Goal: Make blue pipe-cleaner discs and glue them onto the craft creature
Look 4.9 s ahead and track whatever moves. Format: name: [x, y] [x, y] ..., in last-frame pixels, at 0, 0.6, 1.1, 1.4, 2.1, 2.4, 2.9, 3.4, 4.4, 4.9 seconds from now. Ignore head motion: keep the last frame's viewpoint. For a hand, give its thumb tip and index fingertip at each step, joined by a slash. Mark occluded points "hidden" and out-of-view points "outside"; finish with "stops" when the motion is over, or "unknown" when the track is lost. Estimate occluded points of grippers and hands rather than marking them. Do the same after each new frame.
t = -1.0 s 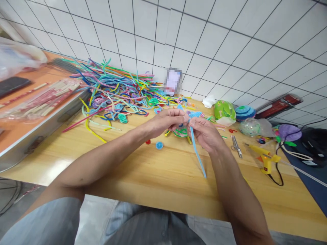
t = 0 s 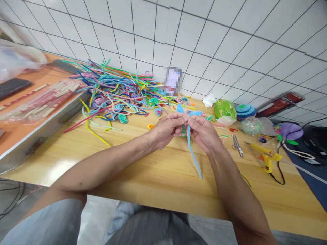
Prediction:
light blue pipe cleaner: [190, 145] [187, 147] [187, 147] [195, 149] [196, 133] [189, 121] [189, 120] [189, 117] [193, 137] [187, 122]
left hand: [192, 116]/[185, 123] [192, 116]/[184, 122] [192, 119]/[183, 124] [192, 123]/[187, 125] [193, 116]/[186, 118] [188, 122]/[187, 121] [190, 119]/[185, 122] [192, 110]/[187, 118] [193, 113]/[185, 120] [188, 124]/[183, 124]
right hand: [189, 119]/[189, 126] [187, 120]/[188, 126] [186, 122]/[188, 128] [188, 124]/[190, 131] [189, 119]/[191, 122] [192, 123]/[192, 125] [191, 122]/[190, 122] [190, 120]/[190, 120] [188, 120]/[190, 119] [188, 124]/[187, 124]

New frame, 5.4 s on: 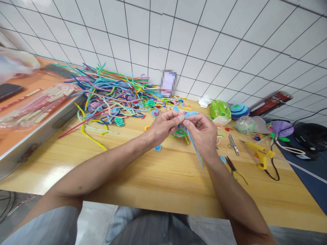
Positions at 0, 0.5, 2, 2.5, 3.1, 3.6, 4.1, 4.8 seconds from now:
light blue pipe cleaner: [190, 136] [186, 120] [184, 121] [185, 119] [186, 120] [184, 122] [190, 131] [184, 119]
left hand: [189, 116]/[182, 120] [188, 119]/[185, 121] [183, 118]/[180, 122] [186, 117]/[182, 122] [188, 119]/[183, 121] [183, 122]/[183, 124] [190, 119]/[184, 120] [184, 119]/[182, 122]
right hand: [184, 121]/[185, 120] [186, 121]/[186, 123] [184, 122]/[184, 123] [184, 120]/[185, 123] [185, 120]/[186, 122] [186, 123]/[187, 128] [186, 120]/[186, 122] [186, 120]/[185, 123]

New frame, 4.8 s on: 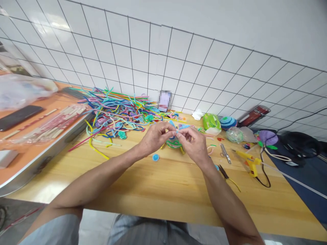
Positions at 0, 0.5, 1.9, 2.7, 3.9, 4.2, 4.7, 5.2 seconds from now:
light blue pipe cleaner: [176, 133] [176, 138] [169, 157] stops
left hand: [176, 132]/[175, 135] [176, 139]/[174, 141] [167, 157]/[168, 160] stops
right hand: [178, 134]/[178, 136] [177, 140]/[177, 144] [170, 158]/[170, 160] stops

